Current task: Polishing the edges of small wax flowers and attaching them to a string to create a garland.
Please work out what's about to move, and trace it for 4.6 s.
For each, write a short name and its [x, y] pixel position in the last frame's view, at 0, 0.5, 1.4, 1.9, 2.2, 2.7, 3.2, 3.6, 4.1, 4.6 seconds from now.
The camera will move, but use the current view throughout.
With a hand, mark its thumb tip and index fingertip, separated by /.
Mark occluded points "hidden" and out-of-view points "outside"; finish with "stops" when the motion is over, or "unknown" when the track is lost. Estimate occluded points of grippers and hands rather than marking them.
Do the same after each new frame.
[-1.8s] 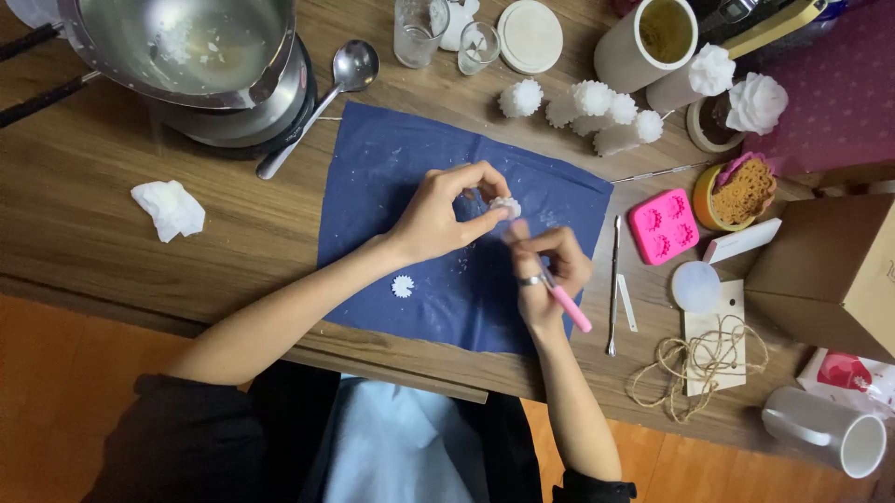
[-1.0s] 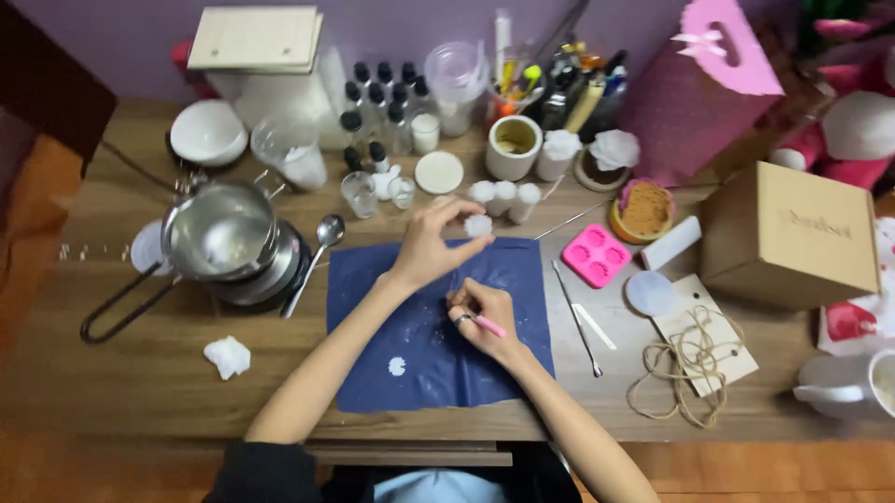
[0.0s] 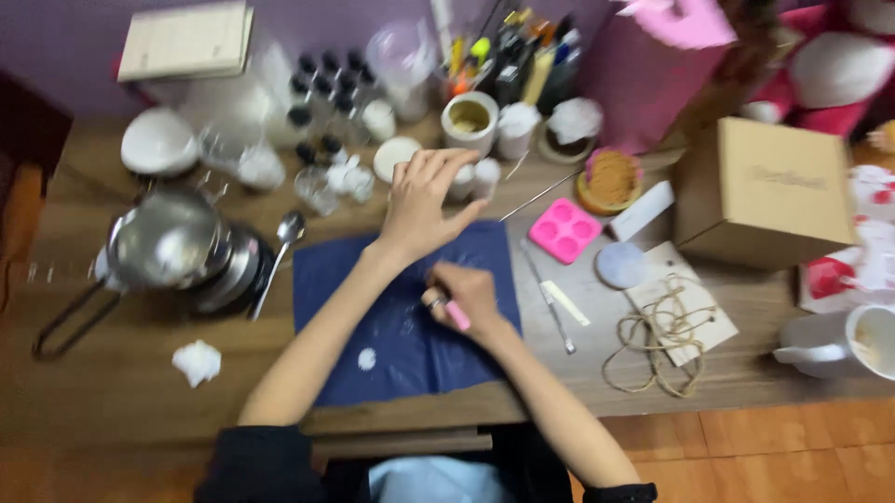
pink-handled brush: [450, 309] [453, 304] [427, 305] [447, 284] [443, 291] [476, 242] [403, 272] [441, 271] [451, 260] [417, 297]
small notched white wax flower: [366, 359] [364, 360] [377, 306] [383, 150] [389, 155] [396, 162] stops
left hand: [483, 205]/[477, 157] [367, 369]/[368, 352] [374, 313]/[376, 289] [377, 148]/[382, 136] [395, 153]/[401, 153] [378, 169]/[382, 169] [479, 419]/[464, 357] [481, 428]/[469, 359] [472, 401]/[453, 346] [463, 400]/[451, 359]
right hand: [426, 287]/[432, 289] [422, 285]/[426, 287] [398, 303]/[399, 301] [425, 273]/[428, 276] [421, 280]/[423, 282] [472, 243]/[461, 238] [388, 263]/[406, 271] [424, 270]/[441, 275] [438, 254]/[453, 267] [397, 295]/[416, 301]

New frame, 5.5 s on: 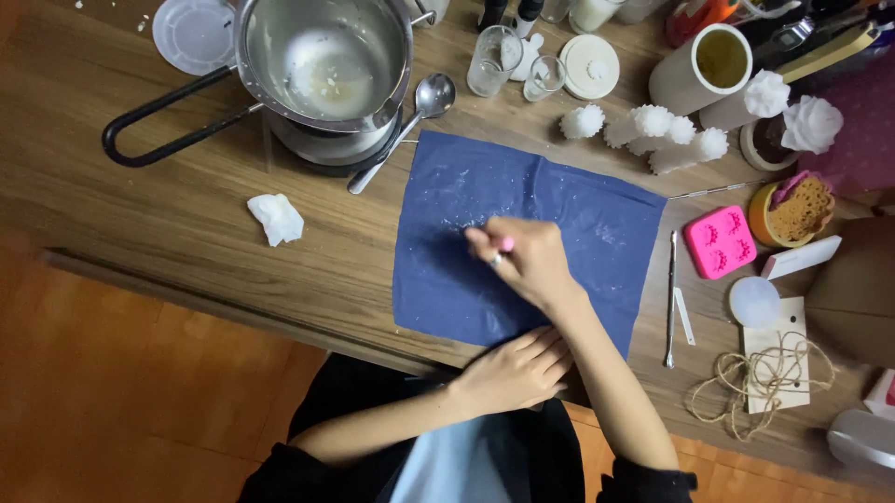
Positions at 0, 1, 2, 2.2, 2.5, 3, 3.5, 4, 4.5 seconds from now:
pink-handled brush: [498, 242] [498, 334] [474, 258] [513, 303] [498, 223] [533, 232] [561, 261] [629, 239] [539, 207]
left hand: [562, 384]/[573, 349] [558, 389]/[547, 361] [569, 397]/[573, 333] [569, 401]/[569, 338] [566, 397]/[579, 331] [571, 388]/[579, 322] [569, 384]/[577, 321] [581, 392]/[582, 314] [557, 347]/[561, 279]
right hand: [473, 237]/[498, 257] [490, 345]/[499, 335] [457, 267]/[464, 256] [508, 322]/[502, 298] [481, 222]/[489, 223] [520, 251]/[523, 229] [543, 281]/[558, 268] [614, 237]/[614, 235] [520, 213]/[530, 210]

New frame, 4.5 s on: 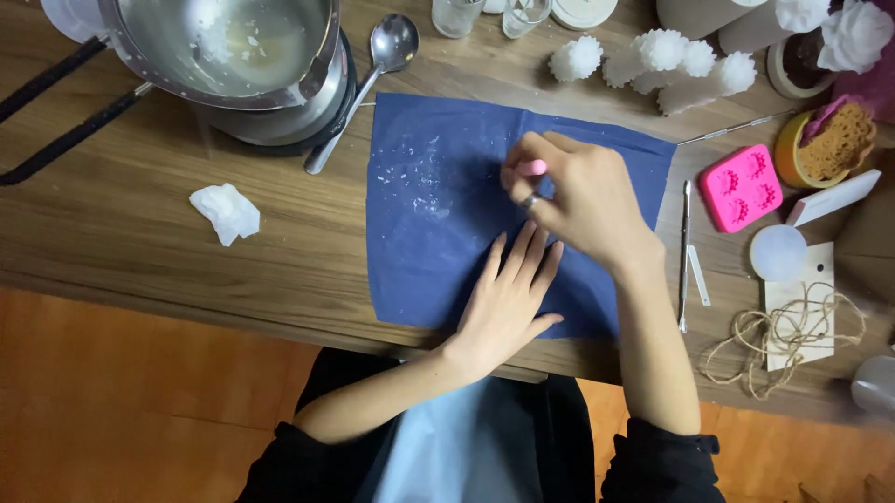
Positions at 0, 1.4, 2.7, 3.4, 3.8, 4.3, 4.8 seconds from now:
pink-handled brush: [529, 169] [628, 125] [554, 136] [494, 139] [444, 196] [400, 201] [427, 169]
left hand: [560, 319]/[560, 246] [559, 310]/[558, 224] [564, 305]/[559, 220] [562, 308]/[556, 227] [567, 308]/[536, 272] [565, 308]/[524, 273] [559, 310]/[543, 248]
right hand: [507, 178]/[518, 173] [603, 132]/[608, 122] [553, 147]/[544, 142] [474, 147]/[477, 135] [412, 218]/[421, 190] [384, 215]/[396, 206] [405, 192]/[424, 182]

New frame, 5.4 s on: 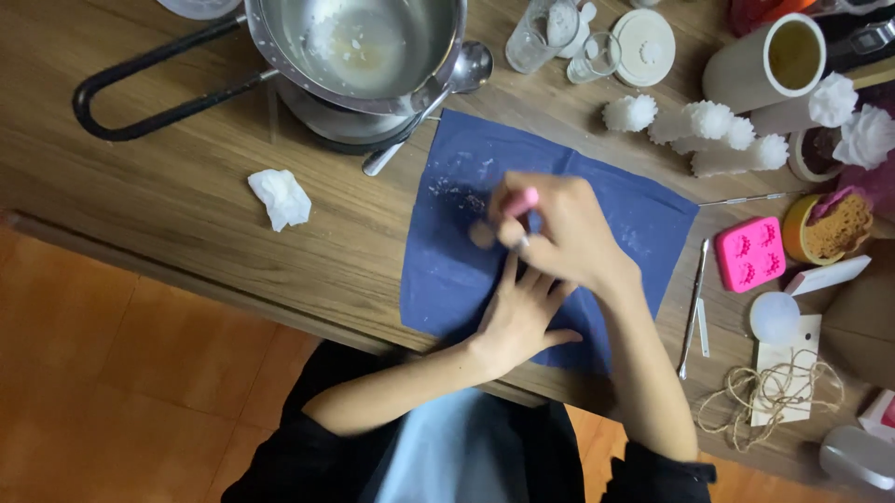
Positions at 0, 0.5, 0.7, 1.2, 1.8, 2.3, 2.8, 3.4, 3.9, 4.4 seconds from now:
pink-handled brush: [509, 212] [539, 208] [528, 208] [520, 177] [684, 254] [693, 239] [700, 246] [711, 247] [712, 238] [720, 240]
small stack of white wax flowers: [638, 112] [638, 112] [638, 112] [638, 112] [638, 112] [638, 112] [638, 112] [645, 79] [633, 109] [637, 119]
left hand: [582, 340]/[575, 273] [581, 339]/[580, 268] [581, 338]/[575, 271] [579, 339]/[572, 283] [594, 277]/[604, 267] [650, 148]/[642, 92] [657, 140]/[657, 102] [682, 104]/[672, 66] [657, 133]/[663, 99] [655, 151]/[672, 112]
right hand: [485, 221]/[501, 223] [514, 212]/[521, 211] [505, 215]/[513, 214] [509, 181]/[517, 192] [704, 265]/[710, 243] [687, 279]/[710, 255] [698, 286]/[721, 266] [711, 281]/[728, 269] [704, 279]/[717, 267] [707, 278]/[717, 268]

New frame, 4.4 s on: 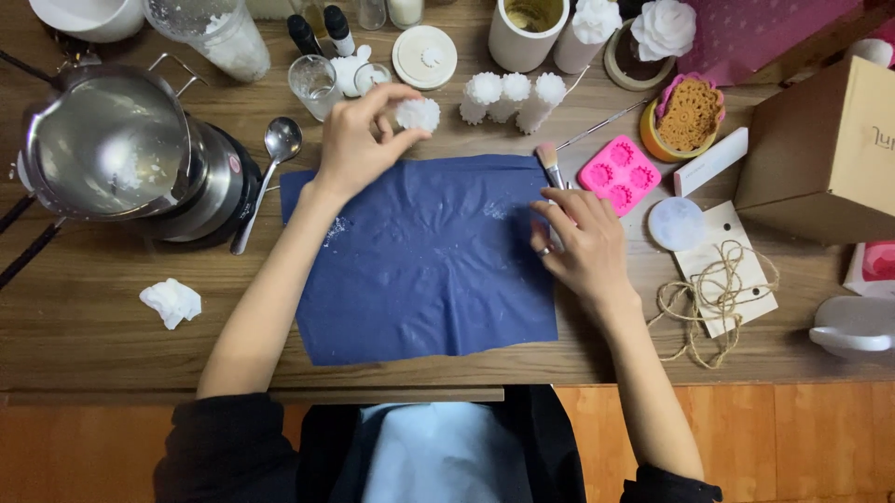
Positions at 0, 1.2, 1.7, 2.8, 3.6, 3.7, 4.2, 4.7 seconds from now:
small stack of white wax flowers: [417, 115] [422, 198] [410, 205] hidden hidden [530, 260] [417, 225] [426, 251]
jute twine: [710, 300] [710, 300] [703, 303] [737, 327] [647, 300] [641, 309] [540, 299] [525, 311]
left hand: [431, 134]/[418, 100] [417, 191]/[432, 182] [414, 181]/[427, 188] [620, 291]/[635, 213] [599, 280]/[618, 258] [600, 265]/[621, 260] [456, 220]/[460, 228] [456, 237]/[457, 240]
right hand: [538, 217]/[536, 205] [533, 245]/[542, 225] [698, 331]/[707, 319] [803, 290]/[797, 286] outside outside [489, 203]/[502, 212] [455, 234]/[471, 247]

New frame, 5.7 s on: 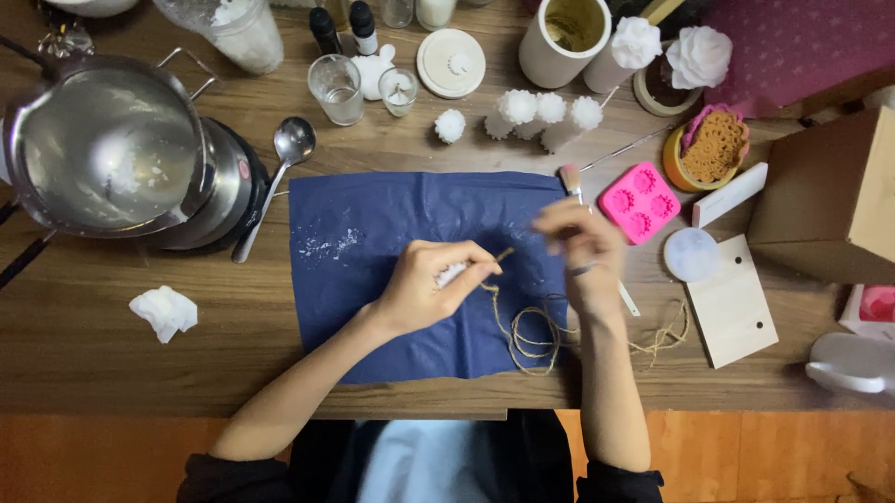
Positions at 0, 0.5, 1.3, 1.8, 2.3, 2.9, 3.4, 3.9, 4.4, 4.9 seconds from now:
small stack of white wax flowers: [450, 274] [449, 277] [439, 260] [442, 264] [450, 261] [458, 232] [451, 244] [454, 248] [453, 247] [433, 241]
jute twine: [538, 335] [570, 340] [546, 335] [533, 330] [538, 333] [539, 328] [531, 330] [532, 337] [535, 336] [619, 326]
left hand: [489, 259]/[494, 277] [482, 265]/[487, 283] [480, 251]/[479, 270] [481, 250]/[485, 273] [485, 254]/[493, 261] [470, 243]/[470, 202] [487, 271]/[479, 220] [489, 275]/[484, 223] [489, 270]/[481, 226] [469, 233]/[472, 249]
right hand: [581, 243]/[540, 225] [498, 269]/[509, 266] [497, 257]/[481, 225] [520, 269]/[488, 208] [517, 225]/[508, 228] [514, 234]/[516, 233] [503, 242]/[505, 240] [493, 245]/[493, 246] [495, 245]/[494, 248] [507, 241]/[497, 241]

